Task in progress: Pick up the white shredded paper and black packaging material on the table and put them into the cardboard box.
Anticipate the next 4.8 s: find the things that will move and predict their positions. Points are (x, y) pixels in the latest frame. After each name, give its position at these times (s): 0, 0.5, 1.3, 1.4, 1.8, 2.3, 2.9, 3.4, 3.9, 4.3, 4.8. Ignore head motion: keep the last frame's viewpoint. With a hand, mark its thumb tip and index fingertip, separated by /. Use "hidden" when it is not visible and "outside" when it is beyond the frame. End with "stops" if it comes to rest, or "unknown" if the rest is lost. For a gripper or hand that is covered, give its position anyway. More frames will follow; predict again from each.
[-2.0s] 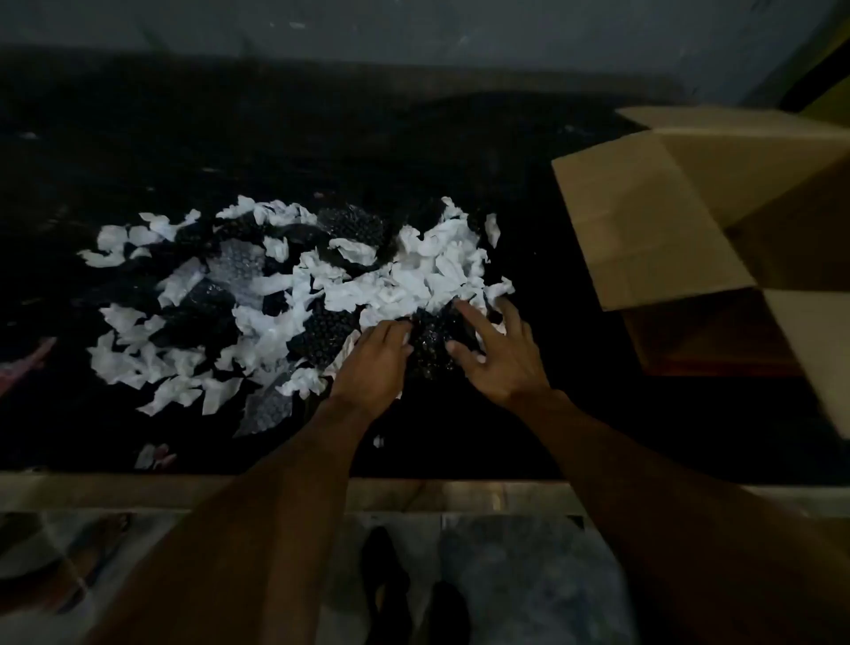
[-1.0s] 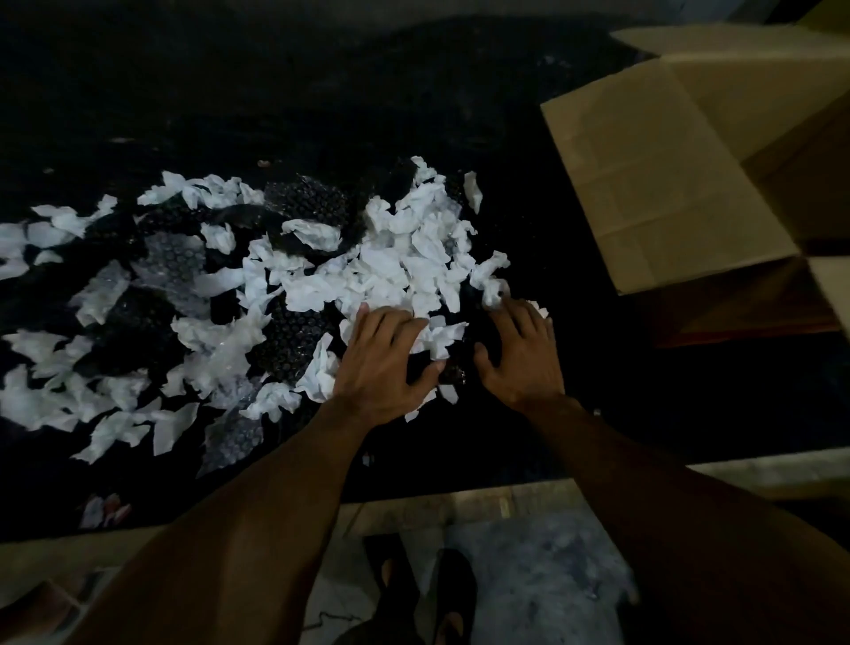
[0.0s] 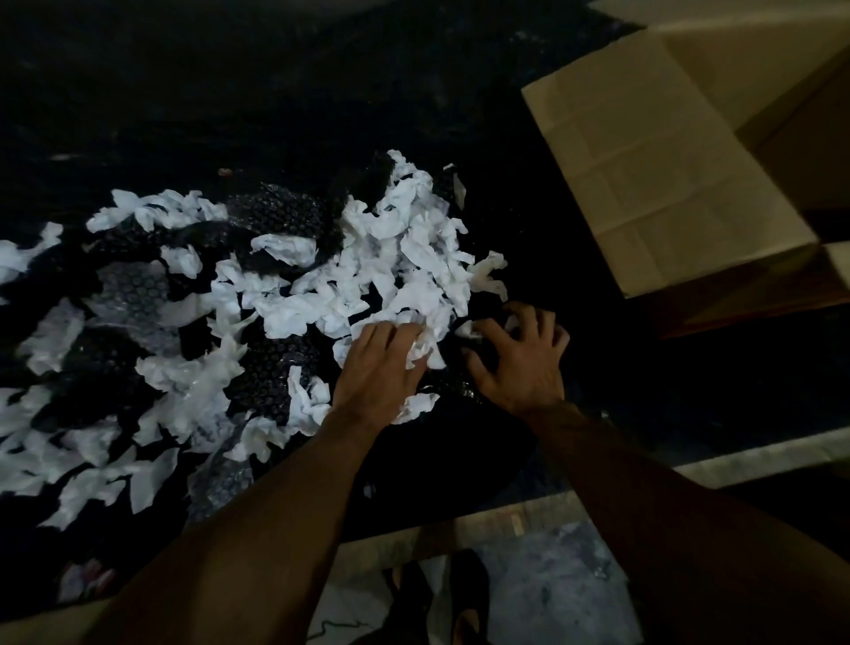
bunch of white paper scraps and black bubble wrap: (445, 352) (452, 303) outside outside outside outside (762, 205) stops
left hand: (421, 352)/(414, 329) (425, 285)/(415, 238) outside outside outside outside outside outside (638, 124)/(544, 56) (402, 397)/(339, 344) (398, 327)/(380, 303)
right hand: (470, 350)/(479, 330) (480, 295)/(497, 255) outside outside outside outside outside outside (772, 12)/outside (497, 307)/(490, 260) (449, 304)/(448, 267)

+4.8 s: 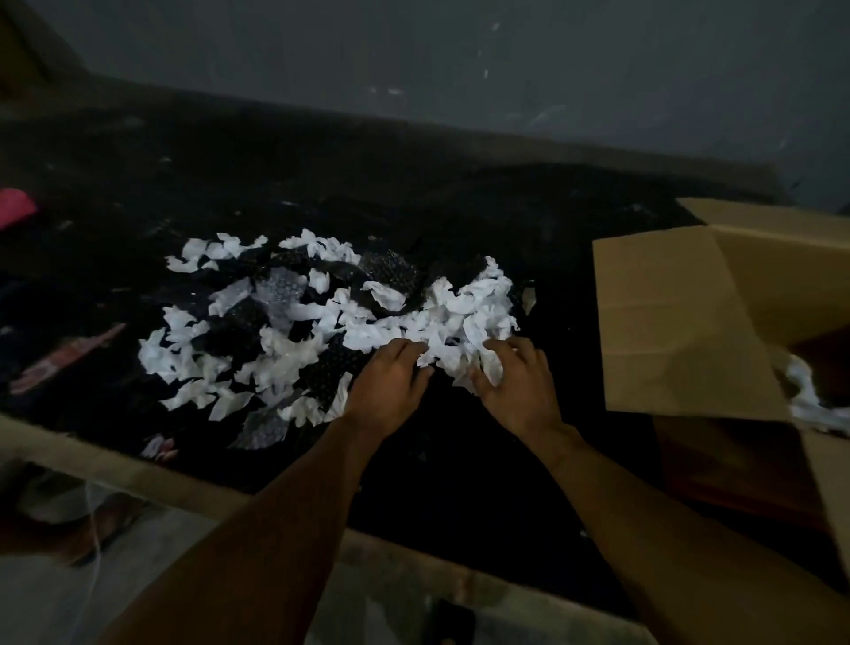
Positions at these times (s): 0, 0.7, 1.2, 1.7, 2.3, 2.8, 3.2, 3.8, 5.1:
handful of white shredded paper: (405, 339) (427, 362) (422, 364) (425, 369) (429, 356) (425, 300) (557, 227) outside hidden
handful of white shredded paper: (481, 356) (489, 363) (505, 378) (493, 374) (505, 372) (532, 316) (781, 264) outside hidden
left hand: (428, 369)/(424, 348) (441, 376)/(427, 376) (459, 379)/(436, 341) (436, 388)/(434, 370) (427, 380)/(425, 358) (451, 307)/(418, 304) (596, 235)/(559, 244) outside (583, 327)/(539, 281)
right hand: (473, 370)/(485, 344) (477, 382)/(486, 374) (476, 385)/(504, 349) (480, 383)/(497, 356) (503, 392)/(510, 372) (506, 313)/(519, 295) (742, 263)/(760, 236) outside (634, 299)/(632, 264)

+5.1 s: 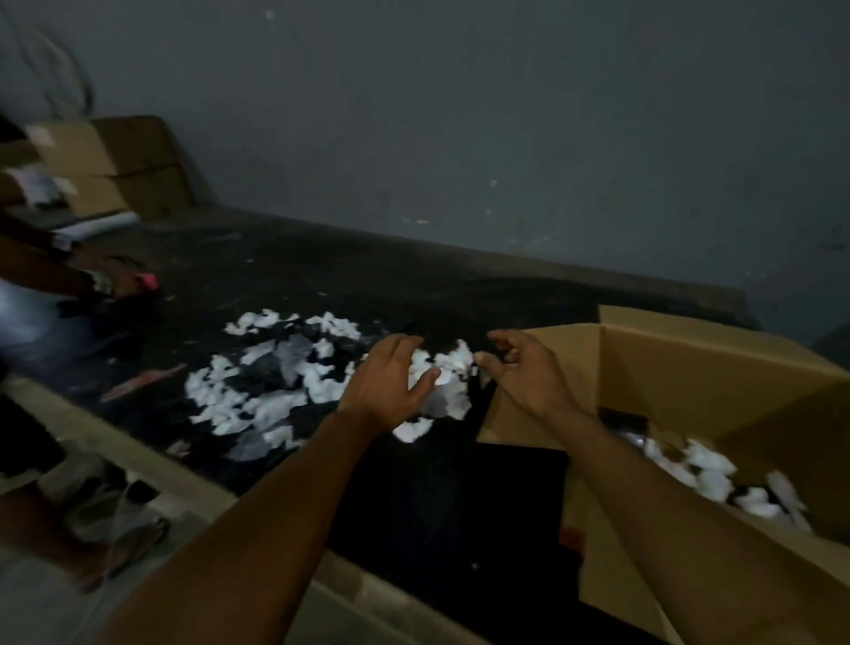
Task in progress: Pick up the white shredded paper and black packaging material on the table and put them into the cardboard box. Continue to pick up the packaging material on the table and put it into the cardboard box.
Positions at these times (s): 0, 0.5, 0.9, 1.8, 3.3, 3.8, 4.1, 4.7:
handful of white paper and clear bubble wrap: (270, 415) (270, 415) (264, 423) (287, 422) (318, 375) (344, 295) (413, 287) (682, 344)
black bubble wrap with white paper scraps: (317, 422) (317, 422) (322, 426) (337, 441) (364, 394) (403, 308) (508, 312) (807, 384)
left hand: (435, 367)/(419, 338) (213, 442)/(212, 422) (243, 451)/(243, 424) (277, 421)/(294, 413) (322, 375)/(324, 374) (356, 300)/(375, 271) (439, 297)/(458, 264) (728, 352)/(715, 314)
right hand: (475, 354)/(487, 334) (276, 440)/(295, 418) (289, 449)/(309, 410) (318, 436)/(324, 417) (335, 389)/(367, 369) (371, 306)/(415, 277) (472, 312)/(523, 278) (777, 387)/(819, 356)

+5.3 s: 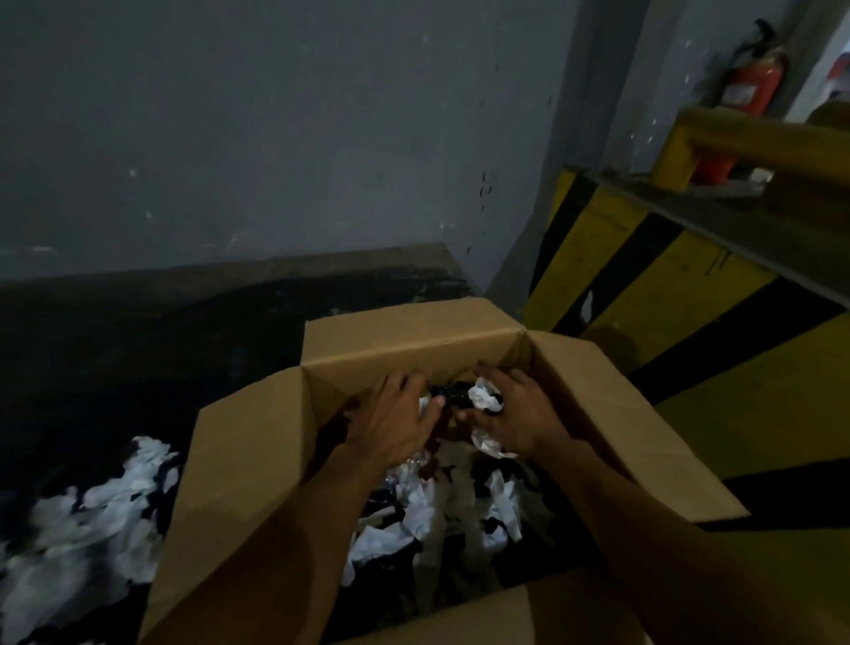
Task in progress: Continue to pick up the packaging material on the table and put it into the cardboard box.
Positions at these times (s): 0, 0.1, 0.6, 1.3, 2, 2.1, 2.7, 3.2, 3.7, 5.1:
handful of white paper and clear bubble wrap: (414, 432) (397, 489) (386, 515) stops
black bubble wrap with white paper scraps: (478, 398) (475, 406) (474, 437) hidden hidden hidden hidden hidden hidden hidden
crumpled black bubble wrap: hidden hidden hidden hidden hidden hidden hidden (12, 587) (32, 562) (15, 609)
handful of clear bubble wrap and paper: (73, 572) (73, 572) (73, 572) (73, 572) (73, 572) (73, 572) (73, 572) (128, 557) (130, 590) (119, 578)
left hand: (439, 394)/(428, 378) (430, 399)/(425, 382) (426, 389)/(421, 378) (140, 524)/(89, 469) outside outside outside (77, 579)/(74, 514) (78, 592)/(80, 540) (38, 626)/(53, 614)
right hand: (460, 410)/(478, 369) (456, 420)/(471, 382) (456, 401)/(478, 373) (225, 469)/(255, 396) outside outside (46, 617)/(81, 568) (100, 567)/(146, 535) (136, 570)/(160, 560) (81, 604)/(111, 579)

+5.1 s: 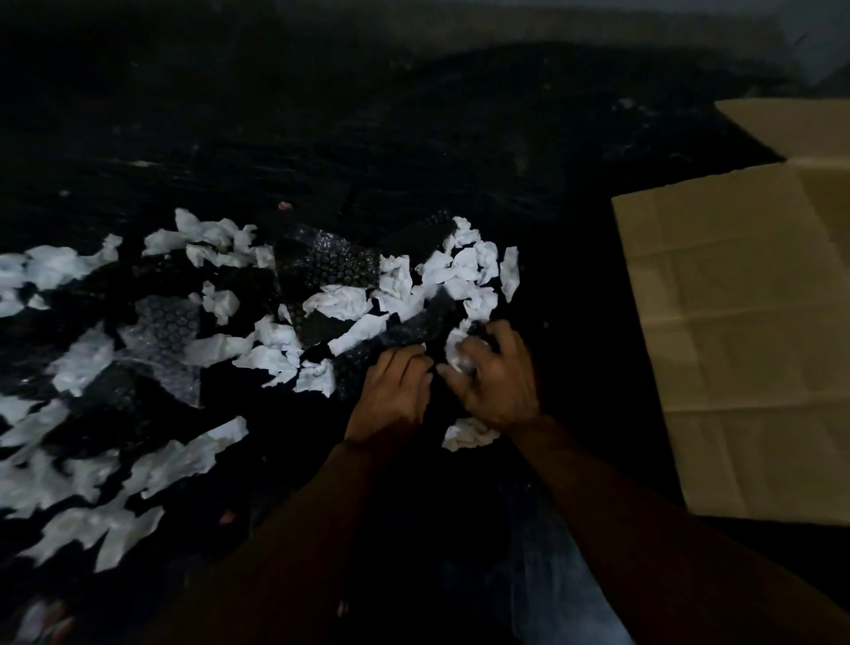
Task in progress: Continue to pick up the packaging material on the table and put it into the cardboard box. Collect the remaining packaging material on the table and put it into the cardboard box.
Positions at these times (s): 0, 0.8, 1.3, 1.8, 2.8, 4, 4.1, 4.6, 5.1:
crumpled black bubble wrap: (398, 352) (448, 407) (438, 472) (472, 414) outside hidden hidden hidden hidden
handful of clear bubble wrap and paper: (467, 351) (541, 421) (535, 465) (646, 468) outside hidden hidden hidden hidden
left hand: (426, 373)/(425, 365) (479, 436)/(444, 400) (447, 472)/(438, 466) (463, 429)/(461, 304) outside outside outside outside (412, 576)/(376, 507)
right hand: (450, 364)/(465, 350) (525, 435)/(527, 409) (516, 458)/(514, 439) (574, 465)/(626, 370) outside outside outside outside (517, 478)/(502, 435)

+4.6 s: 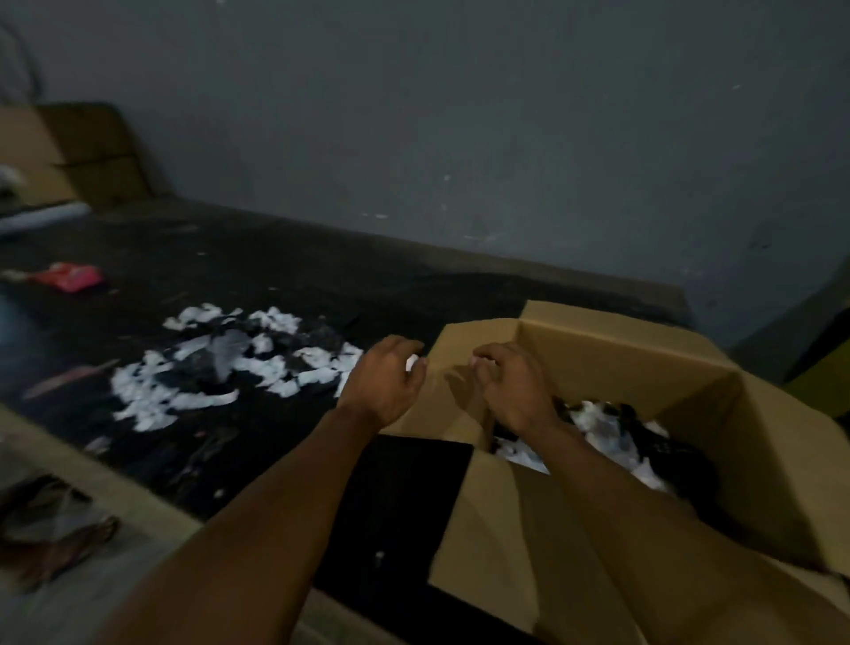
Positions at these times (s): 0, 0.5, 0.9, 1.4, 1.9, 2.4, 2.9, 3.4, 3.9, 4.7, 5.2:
wad of white paper scraps: (313, 362) (313, 362) (313, 362) (321, 357) (327, 368) (342, 333) (347, 364) (342, 344) (333, 345) (353, 379) (340, 367)
wad of white paper scraps: (383, 360) (383, 360) (383, 360) (381, 364) (379, 386) (408, 371) (374, 406) (368, 400) (367, 391) (421, 380) (397, 404)
left hand: (425, 359)/(418, 348) (241, 360)/(246, 348) (263, 375)/(270, 365) (333, 386)/(340, 350) (339, 382)/(340, 381) (353, 337)/(343, 341) (344, 383)/(360, 374) (353, 334)/(338, 317) (339, 338)/(334, 333) (363, 395)/(370, 374) (350, 373)/(352, 359)
right hand: (476, 358)/(473, 355) (298, 368)/(307, 362) (312, 397)/(326, 386) (351, 382)/(372, 354) (358, 388)/(366, 391) (390, 353)/(398, 349) (369, 386)/(376, 386) (350, 381)/(365, 384) (349, 392)/(356, 391) (407, 366)/(418, 364) (376, 385)/(389, 385)

